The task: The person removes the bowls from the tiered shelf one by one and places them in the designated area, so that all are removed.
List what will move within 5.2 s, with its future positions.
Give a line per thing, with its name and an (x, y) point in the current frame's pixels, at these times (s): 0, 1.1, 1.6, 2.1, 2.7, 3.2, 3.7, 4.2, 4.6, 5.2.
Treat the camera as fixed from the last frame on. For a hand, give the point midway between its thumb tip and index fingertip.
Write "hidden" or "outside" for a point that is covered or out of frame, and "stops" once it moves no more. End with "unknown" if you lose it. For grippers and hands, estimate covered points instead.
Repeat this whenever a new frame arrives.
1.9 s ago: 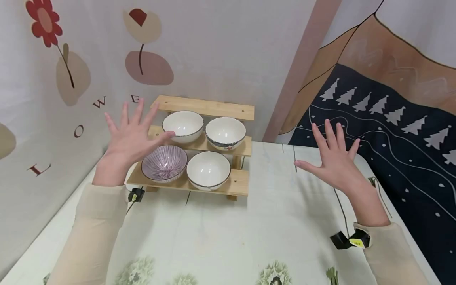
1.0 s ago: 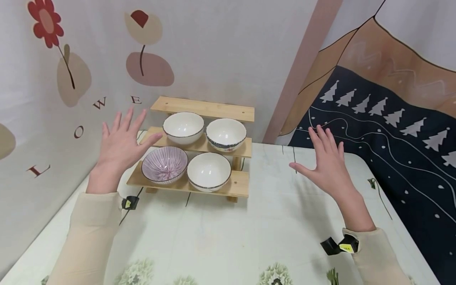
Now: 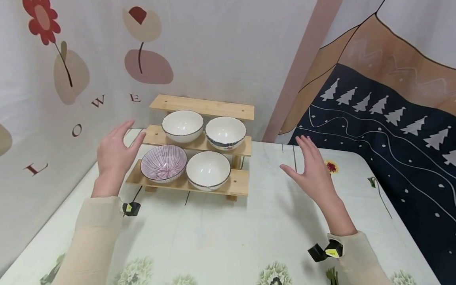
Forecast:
left hand: (131, 125) (133, 137) stops
right hand: (283, 151) (260, 156) (246, 161) (232, 169) (223, 171) (220, 169) (219, 166) (218, 165) (219, 166) (226, 167)

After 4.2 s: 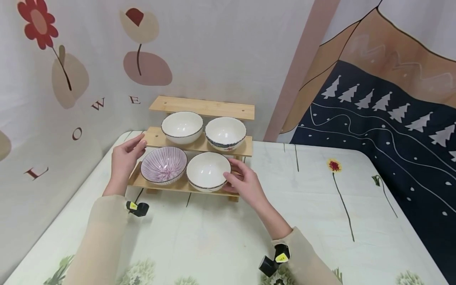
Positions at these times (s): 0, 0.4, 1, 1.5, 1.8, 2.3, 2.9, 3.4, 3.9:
white bowl with brown rim: (209, 172) (209, 172) (215, 173) (220, 173) (224, 173) (231, 174) (238, 174) (246, 172) (257, 169)
right hand: (219, 166) (220, 167) (226, 168) (232, 168) (235, 168) (242, 168) (251, 167) (260, 166) (270, 165)

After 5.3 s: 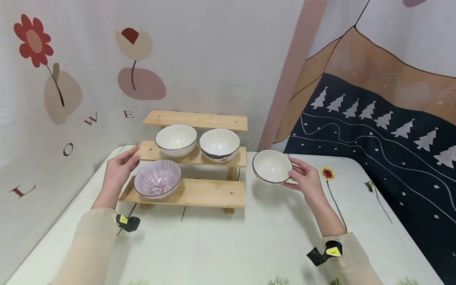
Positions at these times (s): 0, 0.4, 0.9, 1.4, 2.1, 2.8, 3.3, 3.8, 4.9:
right hand: (284, 164) (283, 163) (282, 165) (282, 167) (282, 169) (283, 171) (284, 172) (286, 173) (260, 175)

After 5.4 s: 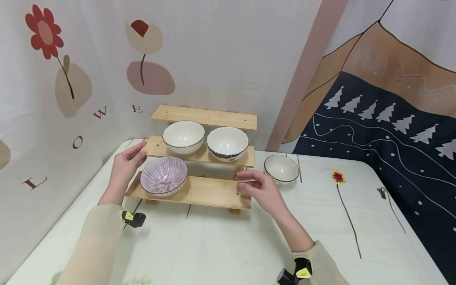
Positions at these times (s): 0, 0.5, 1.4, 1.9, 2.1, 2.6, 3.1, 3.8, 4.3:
purple striped bowl: (164, 176) (164, 176) (164, 175) (164, 175) (164, 177) (167, 182) (171, 185) (182, 190) (194, 193)
right hand: (232, 181) (199, 182) (175, 173) (174, 172) (175, 172) (179, 178) (183, 180) (195, 183) (207, 185)

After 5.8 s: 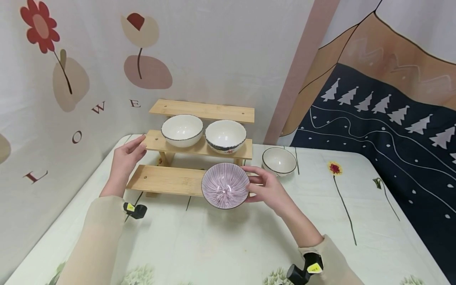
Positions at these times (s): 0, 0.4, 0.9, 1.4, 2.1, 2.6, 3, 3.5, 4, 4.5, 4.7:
purple striped bowl: (225, 186) (230, 186) (236, 185) (241, 183) (248, 182) (255, 179) (260, 176) (268, 172) (277, 166) (290, 160) (293, 158)
right hand: (237, 178) (242, 178) (248, 176) (253, 176) (260, 175) (267, 173) (272, 172) (280, 168) (290, 162) (302, 158) (305, 157)

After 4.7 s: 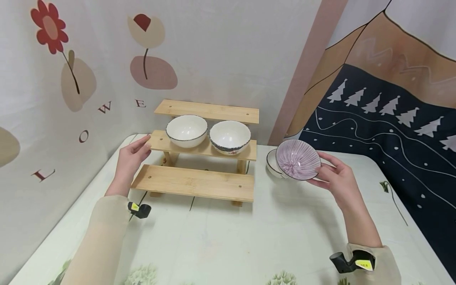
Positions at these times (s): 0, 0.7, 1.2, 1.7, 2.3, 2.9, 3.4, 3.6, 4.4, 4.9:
purple striped bowl: (298, 160) (309, 156) (315, 155) (320, 157) (321, 161) (322, 165) (321, 167) stops
right hand: (310, 159) (321, 157) (326, 158) (330, 160) (332, 166) (332, 170) stops

